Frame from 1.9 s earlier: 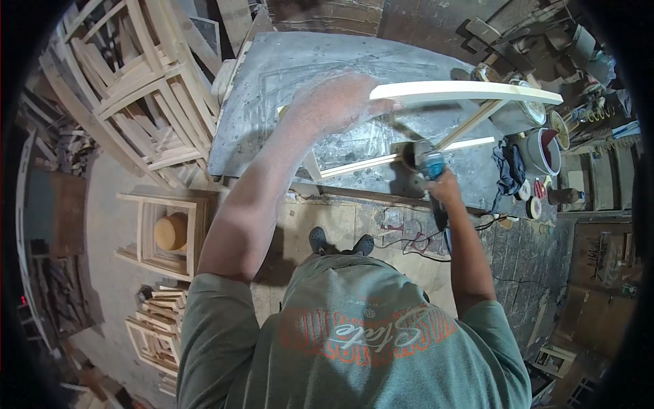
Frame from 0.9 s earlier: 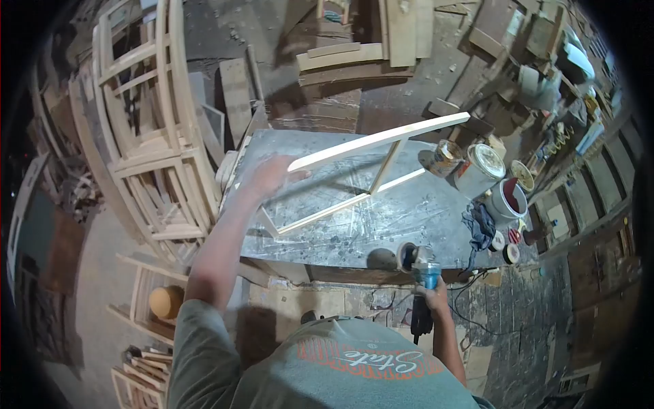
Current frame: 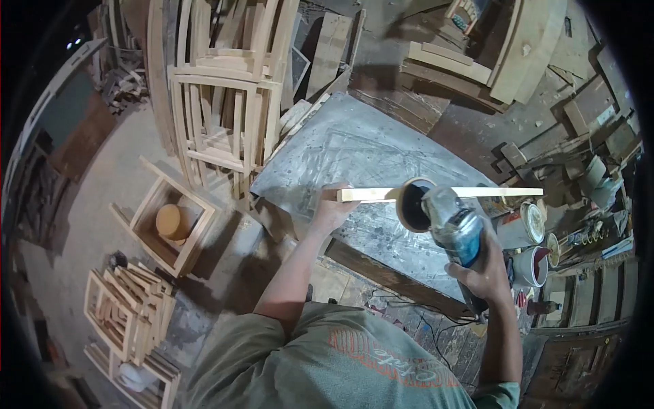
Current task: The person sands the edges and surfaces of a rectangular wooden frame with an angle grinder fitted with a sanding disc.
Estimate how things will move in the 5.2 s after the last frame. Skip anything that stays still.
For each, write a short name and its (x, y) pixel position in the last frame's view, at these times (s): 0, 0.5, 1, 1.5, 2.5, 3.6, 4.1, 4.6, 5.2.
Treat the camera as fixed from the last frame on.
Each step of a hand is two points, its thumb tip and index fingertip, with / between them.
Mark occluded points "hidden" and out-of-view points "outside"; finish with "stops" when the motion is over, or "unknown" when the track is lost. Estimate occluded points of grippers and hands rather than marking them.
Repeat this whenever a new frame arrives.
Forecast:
light wooden frame with crossbar: (465, 192) (455, 194) (452, 194) (435, 195) (474, 190) (489, 189) (493, 241) (460, 326) (413, 288)
blue angle grinder with sanding disc: (457, 233) (428, 225) (417, 228) (493, 226) (489, 223) (472, 337) (454, 380) (465, 379) (457, 326)
left hand: (359, 198)/(355, 198) (360, 204)/(352, 202) (361, 202)/(357, 198) (357, 201)/(352, 199) (345, 195)/(340, 190) (423, 169)/(430, 121) (462, 246)/(447, 229) (417, 318)/(403, 297) (372, 290)/(362, 279)
right hand: (453, 266)/(467, 219) (434, 261)/(444, 205) (427, 261)/(436, 209) (490, 256)/(497, 221) (487, 254)/(498, 219) (468, 335)/(467, 332) (452, 379)/(446, 372) (466, 377)/(458, 372) (444, 340)/(455, 329)

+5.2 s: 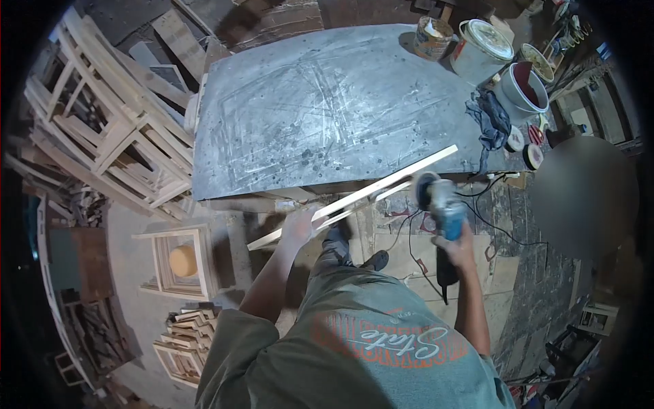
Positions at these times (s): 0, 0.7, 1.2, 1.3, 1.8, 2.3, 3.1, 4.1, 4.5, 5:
light wooden frame with crossbar: (376, 190) (381, 186) (406, 173) (407, 174) (388, 184) (348, 203) (315, 208) (264, 13) (267, 34) (245, 40)
blue angle grinder with sanding disc: (447, 213) (450, 171) (400, 196) (405, 194) (464, 163) (397, 210) hidden (392, 129) (379, 148) (291, 133)
left hand: (326, 219)/(314, 213) (328, 218)/(316, 215) (328, 217)/(316, 214) (328, 216)/(316, 213) (328, 216)/(315, 215) (330, 221)/(318, 218) (202, 267)/(203, 245) (242, 108)/(241, 106) (244, 119)/(242, 128) (214, 107)/(210, 110)
right hand: (436, 239)/(448, 217) (450, 192)/(461, 176) (407, 221)/(418, 201) (412, 219)/(422, 199) (462, 182)/(472, 168) (401, 237)/(407, 209) (400, 195)/(409, 165) (356, 159)/(368, 137) (372, 171)/(380, 153) (301, 155)/(310, 129)

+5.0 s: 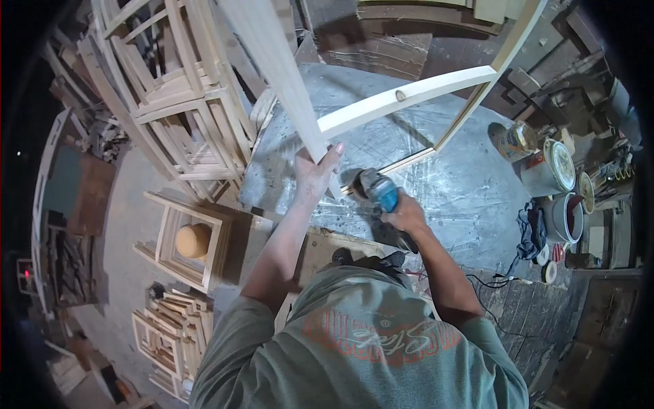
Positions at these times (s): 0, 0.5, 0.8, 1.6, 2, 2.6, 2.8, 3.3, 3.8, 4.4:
light wooden frame with crossbar: (407, 95) (407, 101) (404, 103) (403, 100) (404, 99) (403, 98) (402, 97) (405, 91) (437, 136) (514, 361)
blue angle grinder with sanding disc: (381, 191) (427, 169) (437, 160) (377, 185) (368, 187) (397, 180) (428, 165) (384, 193) (452, 242) (498, 301)
left hand: (341, 148)/(333, 146) (341, 148)/(336, 140) (340, 149)/(332, 135) (341, 147)/(336, 138) (341, 148)/(337, 139) (340, 145)/(335, 138) (339, 144)/(333, 139) (344, 149)/(334, 135) outside outside/(390, 397)
right hand: (385, 218)/(398, 194) (425, 190)/(437, 176) (436, 181)/(447, 168) (384, 209)/(396, 183) (377, 210)/(388, 186) (401, 204)/(414, 182) (425, 187)/(436, 174) (387, 220)/(398, 200) (437, 265)/(447, 247) (478, 326)/(498, 297)

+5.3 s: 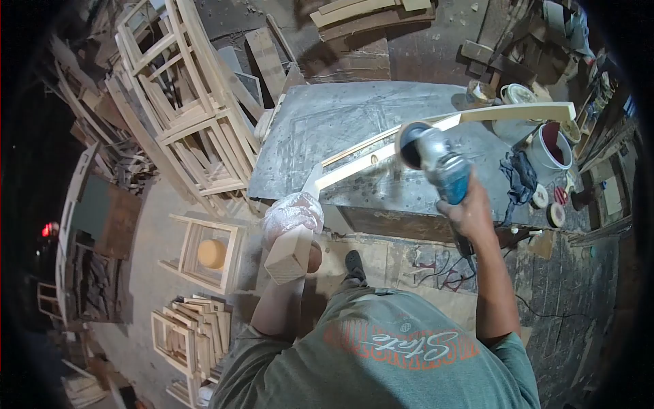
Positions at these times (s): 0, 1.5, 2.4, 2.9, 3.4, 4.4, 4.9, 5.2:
light wooden frame with crossbar: (380, 156) (383, 151) (405, 148) (407, 150) (408, 149) (411, 130) (388, 114) (386, 90)
blue angle grinder with sanding disc: (448, 172) (455, 172) (468, 169) (474, 158) (434, 184) (389, 195) (418, 155) (451, 139)
left hand: (311, 255)/(307, 217) (303, 248)/(304, 218) (307, 291)/(314, 230) (315, 295)/(319, 231) (303, 284)/(310, 225) (269, 249)/(287, 197) (230, 156)/(261, 136) (204, 99)/(242, 99)
right hand: (440, 204)/(462, 168) (446, 202)/(471, 167) (460, 196)/(485, 168) (466, 183)/(486, 156) (433, 216)/(455, 180) (403, 232)/(419, 185) (419, 186)/(439, 146) (440, 160)/(462, 140)

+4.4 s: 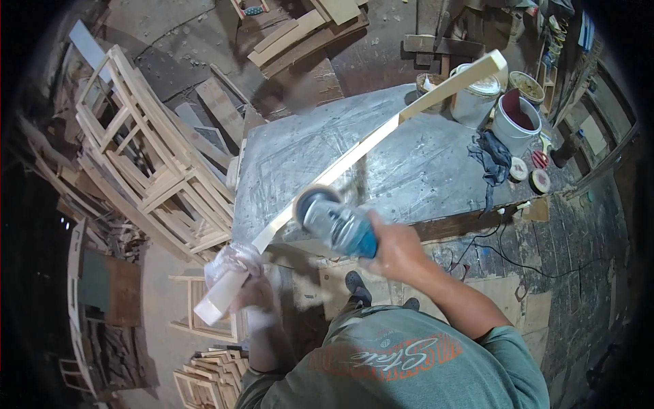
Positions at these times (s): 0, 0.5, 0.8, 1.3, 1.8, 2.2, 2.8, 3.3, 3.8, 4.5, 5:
light wooden frame with crossbar: (333, 172) (305, 165) (302, 138) (275, 118) (273, 114) (268, 117) (280, 143) (273, 111) (270, 111) (256, 102) (238, 130)
blue angle grinder with sanding disc: (344, 229) (366, 180) (400, 150) (379, 129) (291, 188) (370, 130) (435, 205) (458, 237) (461, 248) (464, 253) (455, 238)
left hand: (226, 317)/(236, 266) (173, 252)/(199, 220) (143, 206)/(177, 189) (129, 147)/(158, 144) (128, 142)/(157, 138) (129, 137)/(157, 136) (347, 97)/(334, 71) (334, 75)/(328, 67) (315, 62)/(312, 64) (295, 40)/(299, 66) (214, 94)/(236, 87)
right hand: (367, 261)/(373, 211) (374, 211)/(386, 164) (393, 176)/(412, 147) (366, 152)/(382, 129) (307, 208)/(306, 165) (362, 157)/(379, 130) (418, 227)/(436, 204) (439, 253)/(460, 236) (443, 265)/(463, 246) (448, 270)/(464, 252) (442, 258)/(457, 240)

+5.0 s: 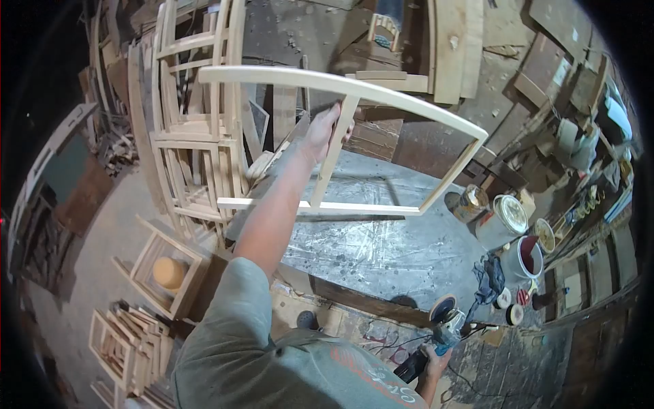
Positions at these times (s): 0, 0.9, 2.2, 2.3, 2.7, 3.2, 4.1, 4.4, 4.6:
light wooden frame with crossbar: (333, 151) (304, 203) (305, 212) (308, 215) (306, 220) (375, 164) (352, 186) stops
blue angle grinder with sanding disc: (443, 335) (426, 305) (439, 321) (439, 322) (438, 326) (444, 324) (442, 317) stops
left hand: (337, 102)/(357, 112) (302, 180)/(301, 183) (323, 173)/(322, 155) (346, 174)/(341, 156) (402, 177)/(384, 166) (344, 35)/(339, 67) (335, 180)/(321, 149) (344, 207)/(338, 180) (366, 207)/(361, 178)
right hand: (426, 347)/(443, 337) (411, 317)/(427, 307) (424, 328)/(435, 323) (423, 329)/(434, 323) (423, 334)/(435, 328) (429, 334)/(441, 324) (428, 325)/(439, 315) stops

